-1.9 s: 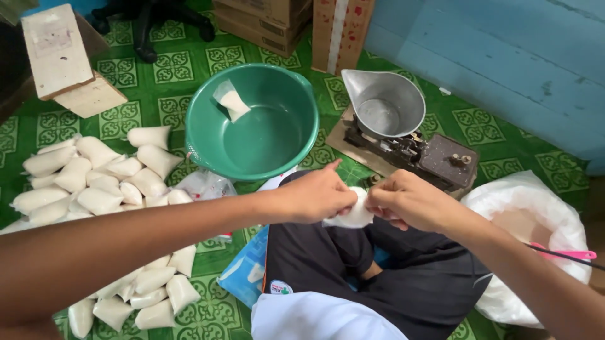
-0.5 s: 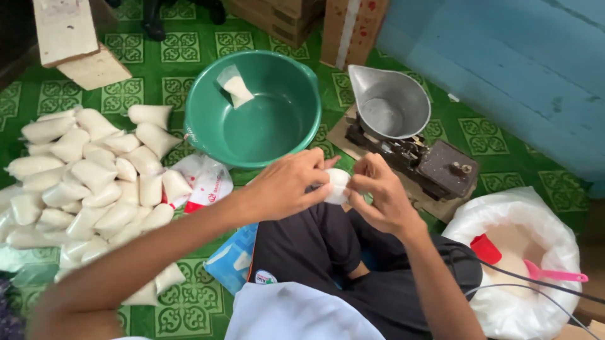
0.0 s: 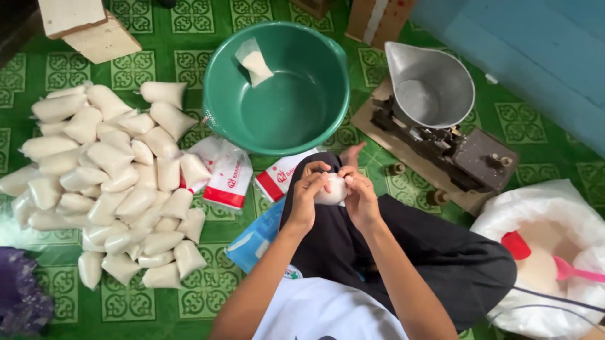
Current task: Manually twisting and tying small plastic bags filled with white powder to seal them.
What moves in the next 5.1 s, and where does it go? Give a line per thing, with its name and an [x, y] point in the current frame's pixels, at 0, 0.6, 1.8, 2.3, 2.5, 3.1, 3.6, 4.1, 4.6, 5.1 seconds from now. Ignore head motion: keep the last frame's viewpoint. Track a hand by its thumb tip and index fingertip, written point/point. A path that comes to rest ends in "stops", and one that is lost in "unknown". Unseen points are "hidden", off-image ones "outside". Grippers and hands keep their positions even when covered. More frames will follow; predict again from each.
small plastic bag of white powder: [331, 189] [317, 179] [318, 181] [319, 181] [320, 181] [316, 179] [317, 177] [317, 176] [317, 178] [321, 180]
left hand: [326, 177]/[328, 194] [315, 177]/[318, 180] [318, 176]/[311, 170] [320, 175]/[312, 163] [319, 174]/[309, 163] [320, 172]/[317, 166] [319, 172]/[314, 172] [310, 166]/[305, 169] [320, 176]/[312, 175] [317, 172]/[312, 179]
right hand: [348, 177]/[346, 187] [323, 180]/[322, 180] [324, 176]/[318, 169] [325, 173]/[321, 175] [327, 170]/[321, 176] [323, 173]/[326, 179] [326, 167]/[324, 174] [331, 172]/[332, 175] [323, 177]/[326, 179] [332, 176]/[335, 181]

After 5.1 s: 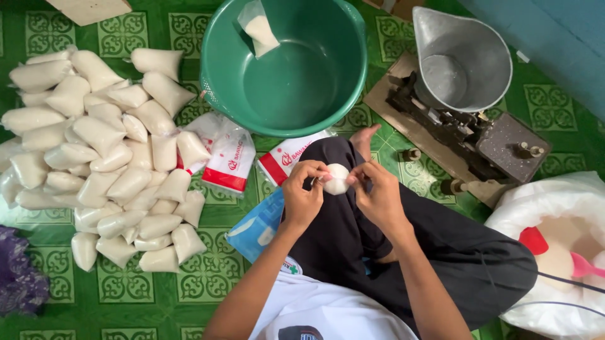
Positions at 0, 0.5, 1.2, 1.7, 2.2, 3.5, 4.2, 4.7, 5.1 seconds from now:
small plastic bag of white powder: [336, 179] [335, 181] [341, 189] [341, 185] [337, 187] [338, 187] [334, 188] [358, 178] [259, 206]
left hand: [332, 171]/[326, 178] [336, 168]/[330, 174] [342, 177]/[331, 165] [339, 176]/[333, 154] [338, 182]/[334, 171] [338, 175]/[332, 177] [325, 165]/[323, 169] [305, 183]/[301, 170] [317, 201]/[295, 169]
right hand: [348, 175]/[351, 181] [344, 162]/[344, 173] [343, 174]/[340, 171] [342, 170]/[339, 170] [353, 164]/[341, 172] [340, 178]/[342, 182] [322, 205]/[345, 172] [392, 165]/[357, 159] [338, 196]/[325, 175]

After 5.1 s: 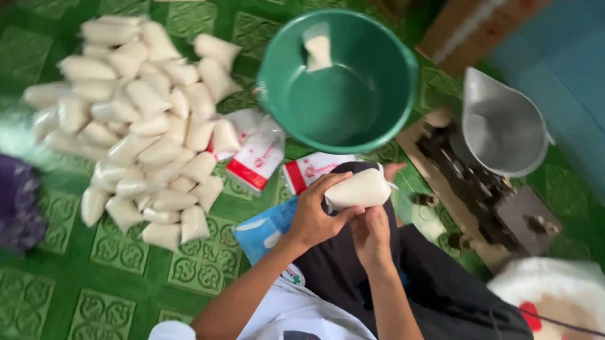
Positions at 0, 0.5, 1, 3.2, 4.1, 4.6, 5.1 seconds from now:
small plastic bag of white powder: [359, 190] [238, 175] [178, 135] [172, 121] stops
small plastic bag of white powder: [318, 50] [318, 50] [318, 50] [364, 51] [440, 186] [457, 190] [459, 190]
left hand: [364, 209]/[350, 174] [228, 176]/[236, 180] [173, 143]/[183, 143] [368, 16]/[365, 17] [507, 245]/[523, 242] [505, 255]/[542, 252] [463, 241]/[502, 249]
right hand: [376, 211]/[364, 189] [317, 206]/[318, 196] [320, 202]/[318, 196] [335, 179]/[332, 178] [452, 228]/[440, 192] [463, 243]/[460, 205] [466, 244]/[465, 203]

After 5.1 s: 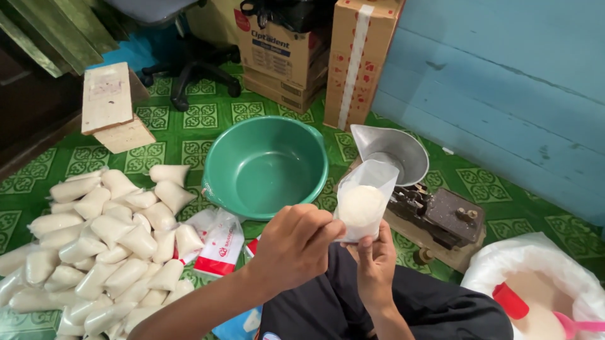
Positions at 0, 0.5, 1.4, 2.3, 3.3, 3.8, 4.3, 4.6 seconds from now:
small plastic bag of white powder: [362, 206] [341, 211] [311, 234] [313, 273] [329, 239] [332, 264] [315, 253] [315, 259]
left hand: [329, 228]/[341, 220] [347, 263]/[326, 184] [330, 247]/[320, 231] [323, 286]/[322, 272] [335, 248]/[329, 227] [327, 295]/[335, 261] [330, 278]/[326, 246] [328, 289]/[330, 236]
right hand: [365, 239]/[365, 213] [352, 242]/[350, 217] [334, 219]/[338, 220] [318, 237]/[340, 246] [348, 261]/[335, 239] [336, 249]/[325, 234] [359, 224]/[345, 212] [332, 253]/[315, 236]

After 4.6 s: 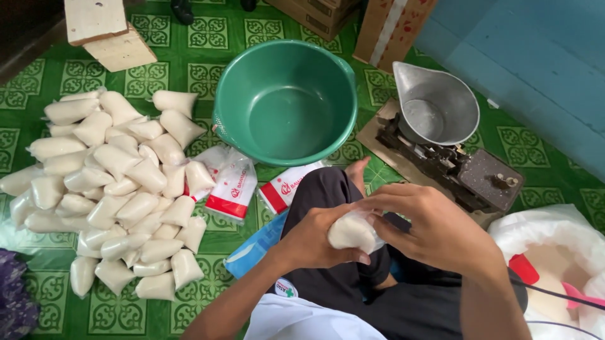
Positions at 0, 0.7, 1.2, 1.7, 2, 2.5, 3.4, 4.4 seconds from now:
small plastic bag of white powder: [354, 232] [346, 222] [344, 219] [336, 223] [349, 246] [331, 217] [332, 191] [337, 198]
left hand: [364, 264]/[370, 207] [362, 244]/[356, 219] [365, 229]/[349, 229] [353, 234]/[349, 228] [360, 254]/[356, 237] [348, 232]/[345, 207] [333, 179]/[332, 178] [328, 197]/[321, 190]
right hand: [378, 231]/[358, 209] [382, 212]/[378, 190] [376, 196]/[372, 200] [330, 191]/[362, 205] [348, 211]/[382, 217] [344, 191]/[364, 204] [344, 190]/[348, 182] [352, 182]/[351, 185]

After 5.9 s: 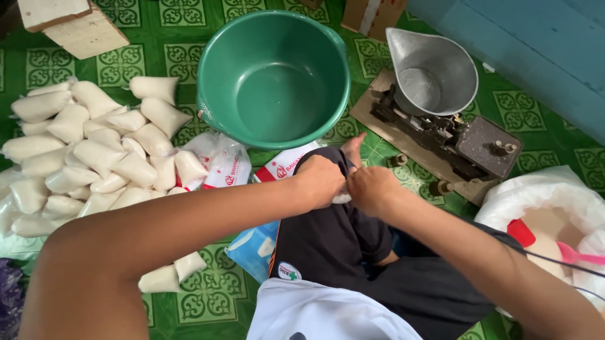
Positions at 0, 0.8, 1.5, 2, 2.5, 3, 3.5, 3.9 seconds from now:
small plastic bag of white powder: [341, 196] [334, 193] [340, 210] [349, 221] [347, 190] [341, 208] [343, 207] [341, 201]
left hand: [337, 191]/[324, 187] [323, 183]/[318, 182] [320, 199]/[319, 204] [322, 207]/[338, 212] [329, 186]/[326, 196] [333, 200]/[321, 213] [343, 196]/[343, 215] [337, 194]/[338, 212]
right hand: [354, 185]/[362, 182] [341, 192]/[353, 182] [354, 202]/[354, 196] [367, 210]/[358, 208] [365, 194]/[370, 194] [353, 210]/[365, 208] [349, 198]/[358, 215] [347, 193]/[348, 211]

